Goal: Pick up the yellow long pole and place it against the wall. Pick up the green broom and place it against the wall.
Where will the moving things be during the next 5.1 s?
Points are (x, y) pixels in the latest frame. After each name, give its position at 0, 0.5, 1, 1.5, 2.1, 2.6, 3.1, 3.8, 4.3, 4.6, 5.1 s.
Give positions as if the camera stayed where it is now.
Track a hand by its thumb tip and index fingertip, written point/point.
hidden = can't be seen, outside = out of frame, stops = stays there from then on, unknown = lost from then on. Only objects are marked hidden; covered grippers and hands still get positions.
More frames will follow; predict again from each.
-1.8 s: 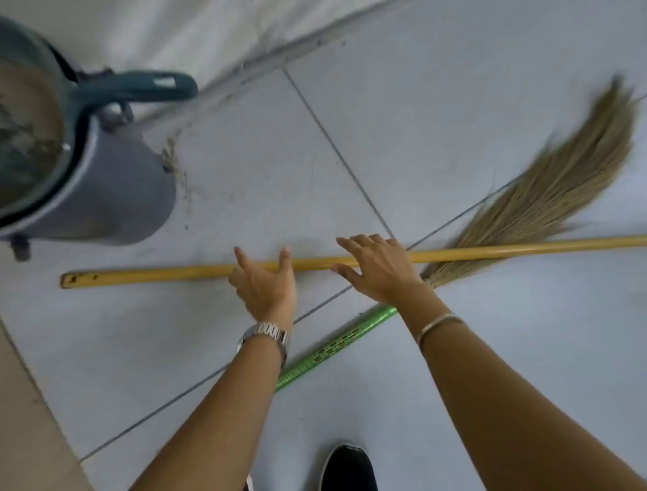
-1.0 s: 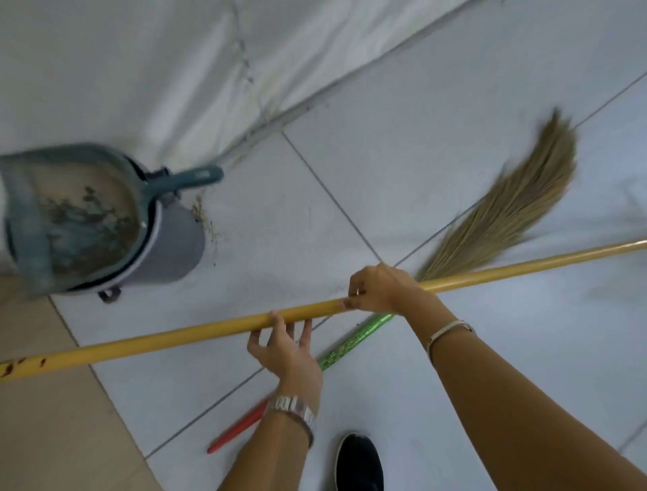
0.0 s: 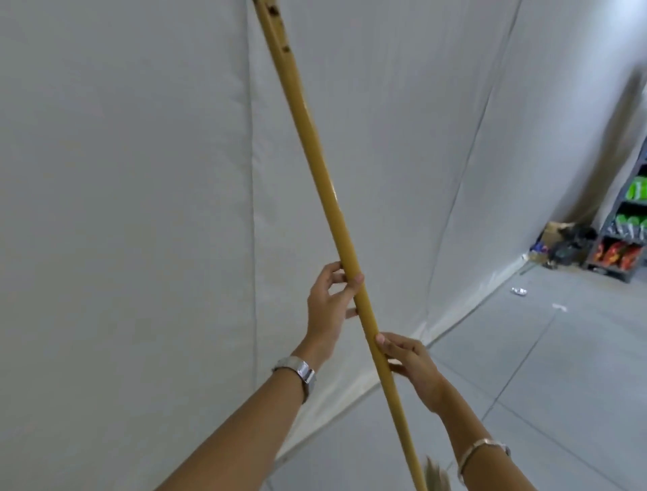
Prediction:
yellow pole with blue mop head: (396, 410) (396, 364) outside outside outside outside outside outside stops
left hand: (362, 277)/(354, 269) (437, 140)/(424, 124) outside unknown
right hand: (375, 339)/(366, 343) (408, 268)/(389, 279) outside unknown

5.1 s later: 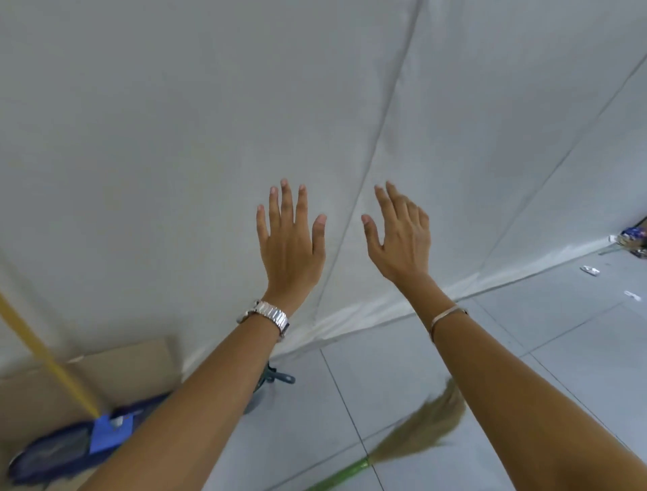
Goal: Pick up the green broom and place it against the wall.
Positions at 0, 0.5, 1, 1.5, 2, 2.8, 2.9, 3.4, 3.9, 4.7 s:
grass broom with green and red handle: (366, 463) (366, 463) (366, 463) (368, 463) (367, 448) (334, 381) (323, 379) (171, 386) outside outside
left hand: (321, 216)/(301, 183) (324, 364)/(310, 347) (299, 478)/(281, 472) outside (271, 470)/(267, 473) (321, 275)/(315, 266) (326, 263)/(318, 250) (91, 143)/(82, 118) outside outside
right hand: (367, 213)/(379, 186) (351, 359)/(354, 341) (320, 471)/(321, 451) outside/(309, 483) (307, 466)/(310, 461) (319, 330)/(318, 325) (315, 322)/(313, 318) (140, 279)/(143, 260) outside outside

